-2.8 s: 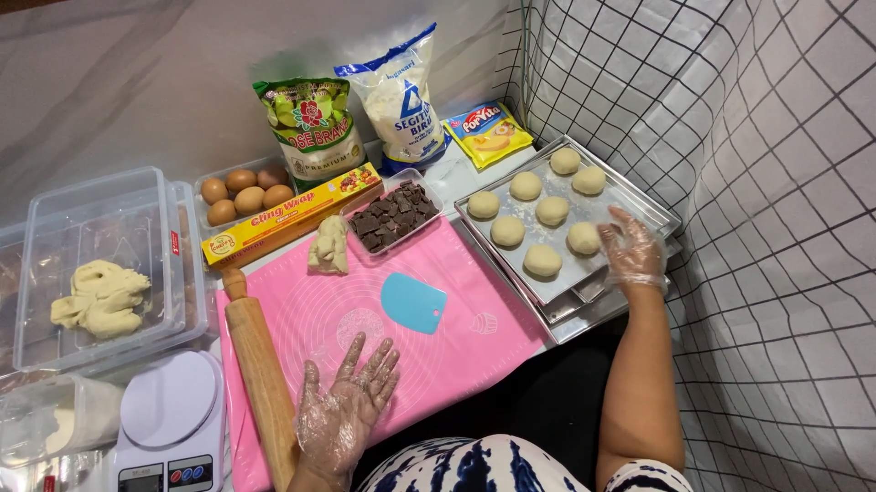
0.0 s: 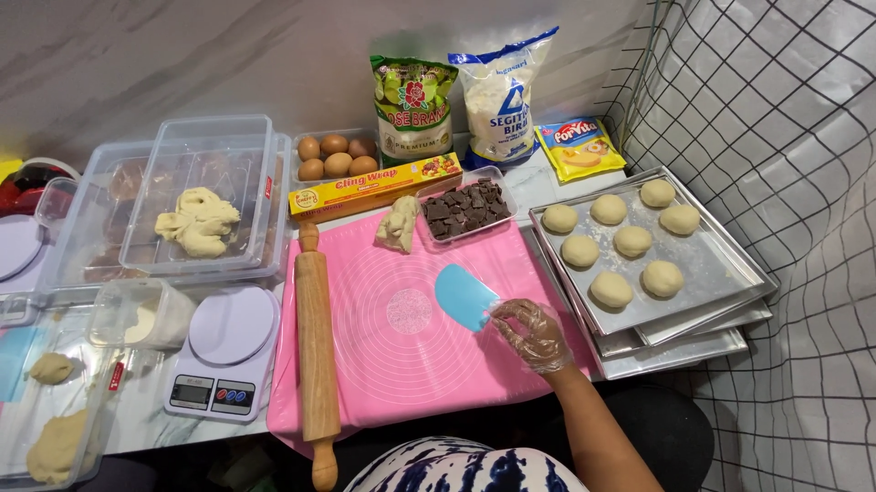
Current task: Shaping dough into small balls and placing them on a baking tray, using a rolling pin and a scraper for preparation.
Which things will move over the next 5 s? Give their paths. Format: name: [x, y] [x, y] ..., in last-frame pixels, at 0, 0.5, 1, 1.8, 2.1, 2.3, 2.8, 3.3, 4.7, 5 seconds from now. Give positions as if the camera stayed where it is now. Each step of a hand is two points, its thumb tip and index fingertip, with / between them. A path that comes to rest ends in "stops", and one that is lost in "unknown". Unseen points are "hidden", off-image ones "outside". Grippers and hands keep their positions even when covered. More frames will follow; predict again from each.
blue plastic dough scraper: [467, 297] [465, 298] [463, 295] [463, 294] [461, 296] [461, 294] [460, 292] [466, 297] [430, 288] [423, 288]
irregular lump of dough: [398, 224] [398, 224] [398, 224] [402, 221] [393, 214] [381, 209] [357, 181] [409, 289] [405, 311] [406, 311]
right hand: [504, 320]/[499, 312] [483, 323]/[485, 317] [461, 318]/[467, 290] [455, 323]/[465, 291] [457, 324]/[467, 294] [458, 323]/[470, 289] [457, 320]/[472, 283] [467, 312]/[478, 295] [437, 314]/[445, 293] [422, 307]/[441, 315]

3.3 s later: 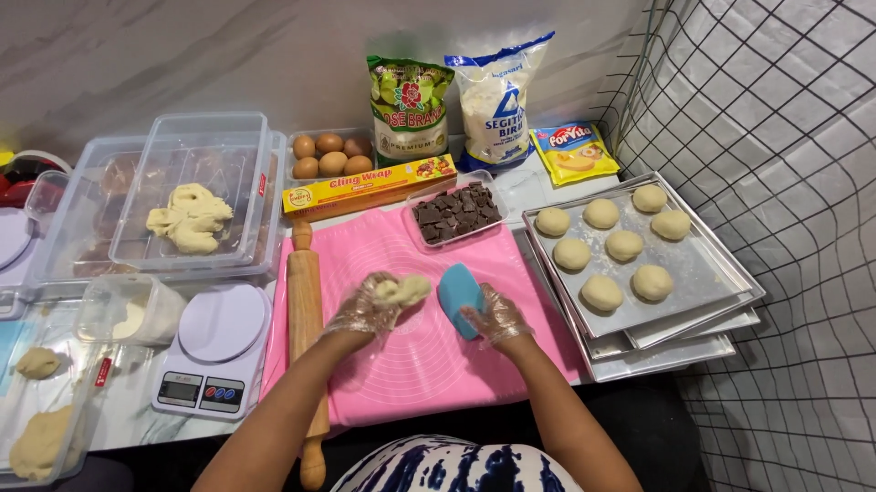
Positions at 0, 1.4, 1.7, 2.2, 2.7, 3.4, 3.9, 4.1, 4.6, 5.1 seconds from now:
blue plastic dough scraper: [460, 299] [424, 290] [416, 290] [405, 288] [424, 287] [402, 285] [444, 268] [432, 291] [413, 291] [404, 273]
irregular lump of dough: [402, 291] [398, 313] [400, 312] [395, 313] [401, 310] [392, 314] [401, 309] [397, 310] [392, 314] [386, 314]
left hand: [398, 307]/[398, 287] [418, 332]/[412, 316] [416, 336]/[412, 316] [420, 332]/[414, 313] [422, 328]/[412, 310] [405, 334]/[410, 310] [414, 331]/[409, 312] [418, 330]/[412, 309] [408, 327]/[412, 319] [414, 329]/[417, 317]
right hand: [460, 315]/[472, 298] [431, 317]/[439, 296] [415, 309]/[435, 317] [404, 303]/[410, 272] [428, 309]/[435, 279] [405, 306]/[413, 301] [435, 273]/[451, 256] [434, 295]/[445, 272] [412, 302]/[421, 286] [387, 289]/[406, 274]

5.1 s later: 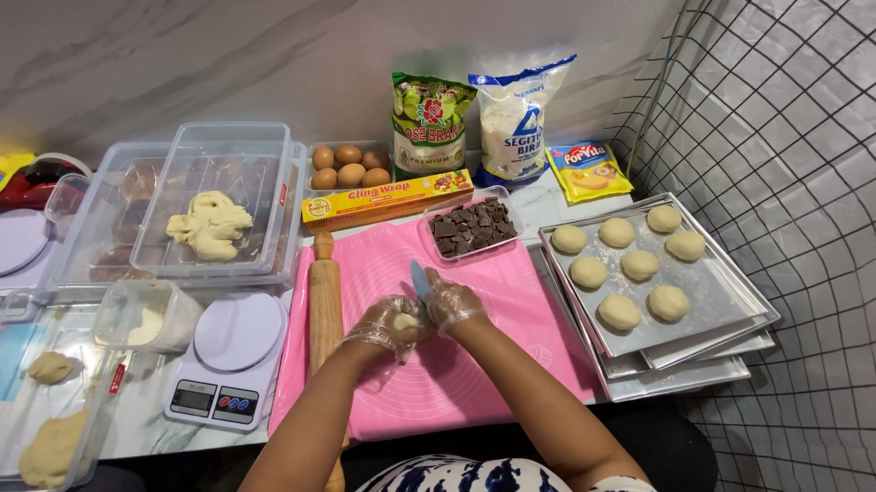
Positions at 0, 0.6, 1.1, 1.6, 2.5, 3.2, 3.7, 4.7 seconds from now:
blue plastic dough scraper: [420, 284] [417, 287] [491, 286] [490, 284] [455, 286] [409, 289] [427, 289] [419, 286]
irregular lump of dough: [404, 325] [404, 324] [414, 322] [378, 266] [410, 306] [393, 322] [398, 317] [391, 311]
left hand: [433, 342]/[435, 329] [432, 344]/[431, 330] [421, 314]/[417, 312] [378, 258]/[371, 254] [415, 324]/[413, 302] [406, 325]/[410, 326] [415, 330]/[412, 322] [395, 313]/[391, 306]
right hand: [404, 300]/[422, 285] [425, 305]/[432, 288] [484, 288]/[507, 278] [483, 286]/[503, 275] [454, 287]/[467, 269] [421, 319]/[400, 289] [417, 297]/[428, 281] [418, 307]/[429, 292]

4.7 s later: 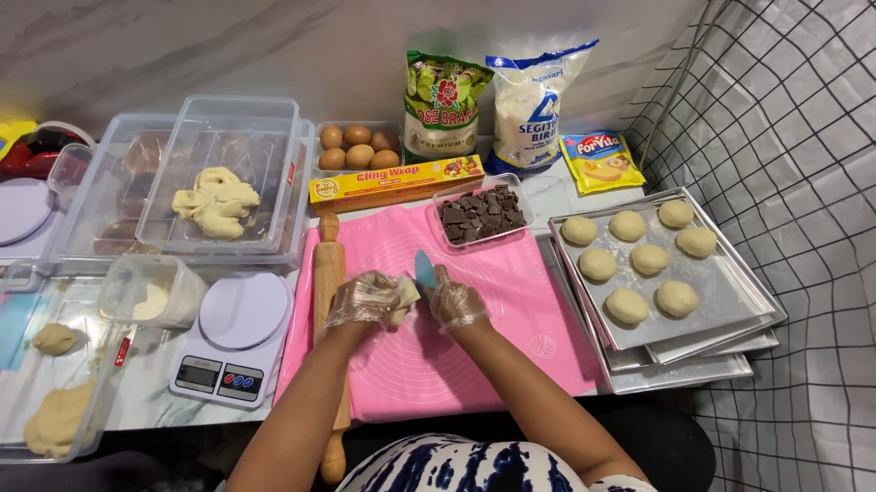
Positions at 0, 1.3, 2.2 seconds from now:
blue plastic dough scraper: [426, 273] [505, 292] [516, 302]
irregular lump of dough: [401, 298] [369, 233] [369, 233]
small piece of dough: hidden [446, 292] [468, 349]
left hand: [404, 300]/[399, 293] [453, 305]/[447, 279] [456, 339]/[476, 333]
right hand: [423, 294]/[434, 279] [494, 297]/[518, 284] [472, 344]/[462, 328]

